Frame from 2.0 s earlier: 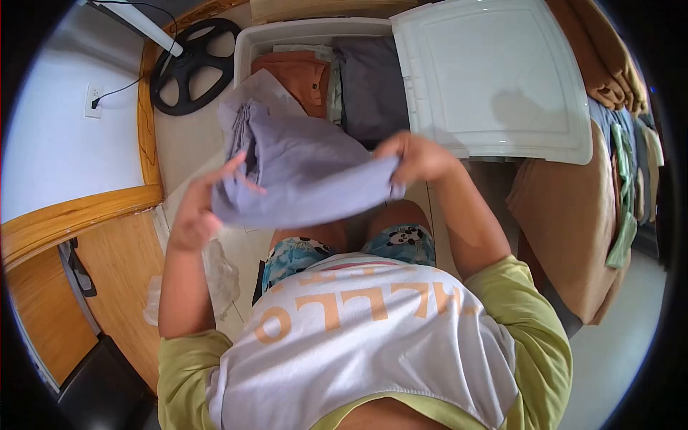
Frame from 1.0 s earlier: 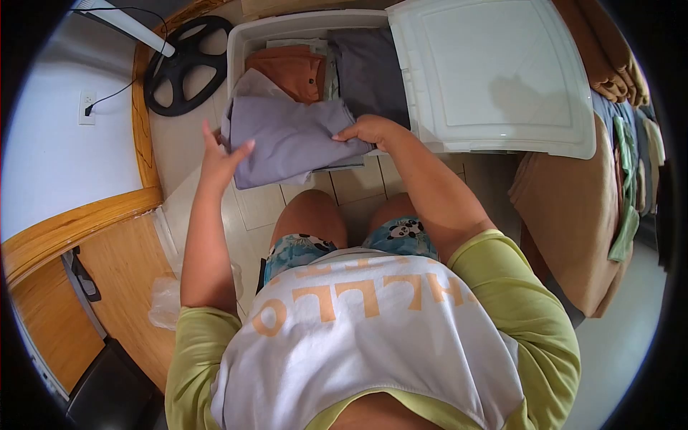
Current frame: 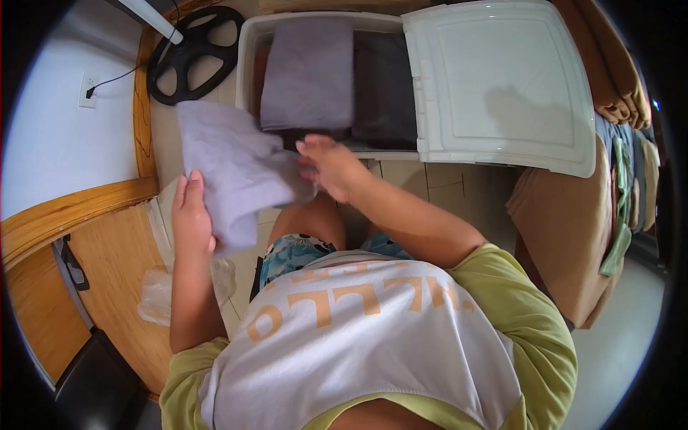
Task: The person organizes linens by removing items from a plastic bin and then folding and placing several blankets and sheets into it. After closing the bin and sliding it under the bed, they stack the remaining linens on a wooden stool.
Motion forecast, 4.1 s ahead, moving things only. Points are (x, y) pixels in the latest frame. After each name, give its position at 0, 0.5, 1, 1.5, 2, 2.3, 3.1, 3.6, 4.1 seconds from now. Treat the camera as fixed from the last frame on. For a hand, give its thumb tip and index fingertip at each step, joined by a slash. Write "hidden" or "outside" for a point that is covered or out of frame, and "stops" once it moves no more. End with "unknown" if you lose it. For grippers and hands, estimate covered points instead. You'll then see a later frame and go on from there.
light lavender pillowcase: (237, 170) (309, 206) (312, 242) (309, 243) (316, 186) (315, 78) (311, 73) (292, 75) (298, 62)
left hand: (194, 173)/(198, 168) (196, 151)/(216, 135) (279, 273)/(274, 275) (278, 286)/(276, 290) (256, 163)/(246, 143) outside (288, 57)/(267, 46) (288, 73)/(267, 54) (329, 90)/(316, 62)
right hand: (301, 143)/(304, 141) (398, 111)/(340, 128) (347, 224)/(348, 222) (344, 240)/(347, 232) (360, 214)/(345, 196) (295, 139)/(292, 130) (324, 93)/(336, 88) (324, 99)/(340, 88) (420, 118)/(407, 105)

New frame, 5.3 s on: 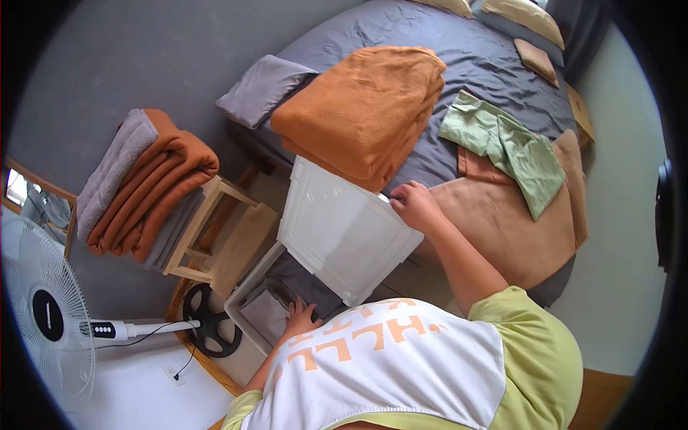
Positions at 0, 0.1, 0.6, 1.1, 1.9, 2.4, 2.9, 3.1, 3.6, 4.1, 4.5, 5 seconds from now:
bunch of green and rust pillowcases: (503, 148) (503, 148) (503, 148) (503, 148) (504, 147) (509, 145) (516, 132) (506, 152) (510, 118) (493, 128) (505, 42) (351, 61)
left hand: (322, 323)/(315, 306) (323, 323)/(316, 306) (322, 312)/(317, 294) (325, 303)/(321, 284) (304, 318)/(297, 304) (302, 320)/(295, 309) (303, 320)/(297, 309) (302, 319)/(296, 309) (300, 320)/(294, 311) (293, 322)/(288, 312) (295, 340)/(289, 331) (295, 344)/(288, 336)
right hand: (395, 198)/(398, 189) (389, 197)/(397, 202) (390, 186)/(394, 189) (390, 181)/(395, 187) (528, 173)/(533, 169) (524, 134)/(526, 129) (546, 122)/(542, 117) (513, 190)/(508, 168) (542, 109)/(547, 108) (501, 159)/(499, 146) (536, 17)/(538, 18) (405, 81)/(399, 70)

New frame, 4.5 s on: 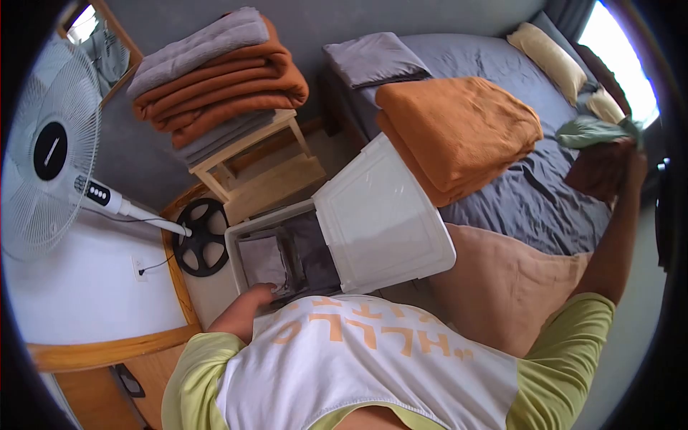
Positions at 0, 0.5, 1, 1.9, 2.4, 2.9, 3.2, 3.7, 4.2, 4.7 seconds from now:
white plastic storage bin with hinged lid: (333, 245) (333, 245) (333, 245) (333, 245) (333, 245) (329, 248) (329, 248) (331, 253) (331, 254) (325, 260)
bunch of green and rust pillowcases: (598, 148) (472, 83) (473, 93) (487, 93) stops
left hand: (278, 297)/(276, 286) (275, 300)/(273, 290) (264, 299)/(262, 290) (265, 305)/(263, 298) (259, 302)/(254, 291) (246, 302)/(227, 296) (246, 298)/(245, 298) (255, 311)/(252, 312) (255, 313)/(250, 311) (254, 314)/(246, 308)
right hand: (631, 145)/(632, 146) (505, 129)/(505, 116) (491, 133)/(495, 114) (492, 135)/(496, 115) (490, 135)/(501, 117) (442, 227)/(453, 217) (424, 221)/(433, 207) (424, 218)/(423, 193) (384, 246)/(378, 205) (348, 263)/(351, 217)

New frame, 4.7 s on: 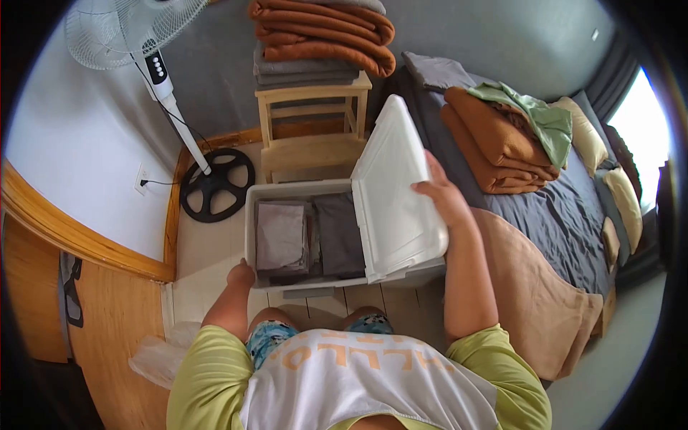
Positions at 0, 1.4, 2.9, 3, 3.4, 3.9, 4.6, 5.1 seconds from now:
white plastic storage bin with hinged lid: (350, 230) (340, 220) (351, 230) (351, 229) (353, 233) (354, 238) (354, 239) (362, 244)
left hand: (250, 267)/(242, 258) (260, 253)/(244, 244) (267, 259)/(286, 265) (267, 260)/(286, 266) (289, 280)/(286, 272) (292, 283)/(288, 275) (303, 292)/(296, 287) (332, 204)/(319, 175)
right hand: (416, 187)/(423, 154) (332, 198)/(337, 195) (277, 278)/(278, 272) (277, 278)/(278, 272) (342, 281)/(346, 261) (359, 280)/(355, 284) (363, 277)/(358, 279) (373, 282)/(367, 295)

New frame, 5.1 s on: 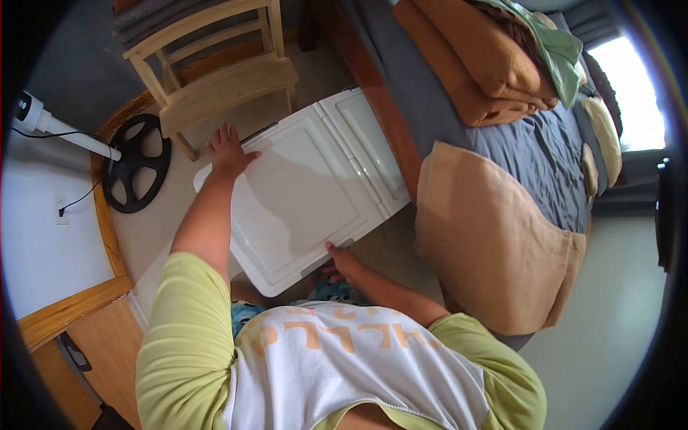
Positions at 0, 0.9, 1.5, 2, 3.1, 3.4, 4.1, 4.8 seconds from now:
white plastic storage bin with hinged lid: (307, 187) (313, 182) (365, 151) (376, 144) hidden hidden hidden hidden
white plastic storage bin with hinged lid: hidden hidden hidden (342, 54) (341, 44) (349, 60) (328, 147) (281, 177)
left hand: (257, 154)/(231, 122) (272, 138)/(268, 128) (276, 133)/(270, 117) (241, 181)/(202, 180) (242, 185)/(203, 182) (242, 184)/(203, 182) (254, 161)/(233, 144) (220, 163)/(209, 139)
right hand: (328, 241)/(325, 253) (331, 242)/(329, 252) (344, 223)/(362, 194) (376, 178)/(386, 157) (370, 56)/(371, 53) (381, 84)/(385, 81) (327, 221)/(334, 211) (270, 279)/(256, 265)

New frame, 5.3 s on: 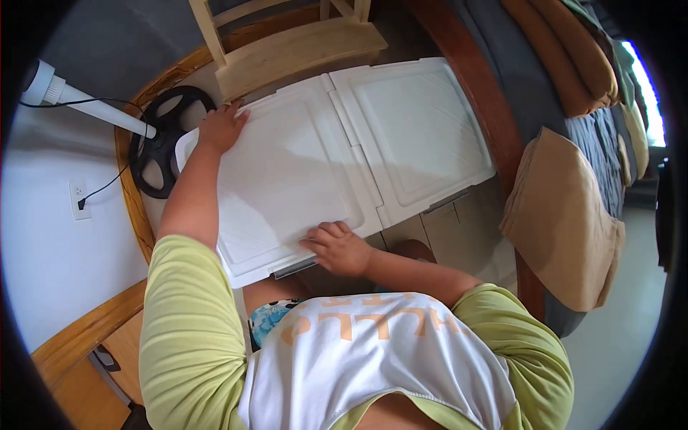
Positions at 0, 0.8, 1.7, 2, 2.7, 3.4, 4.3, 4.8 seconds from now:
white plastic storage bin with hinged lid: (339, 161) (317, 180) (326, 201) (327, 189) (379, 136) stops
left hand: (248, 114)/(240, 101) (175, 230)/(171, 236) (226, 193)/(222, 145) (295, 288)/(281, 261) (373, 252)/(364, 233) (239, 160)/(235, 140) (220, 198)/(228, 159) (293, 130)/(316, 121)
right hand: (317, 262)/(301, 247) (281, 280)/(268, 269) (413, 244)/(416, 233) (426, 235)/(427, 224) (417, 267)/(417, 266) unknown

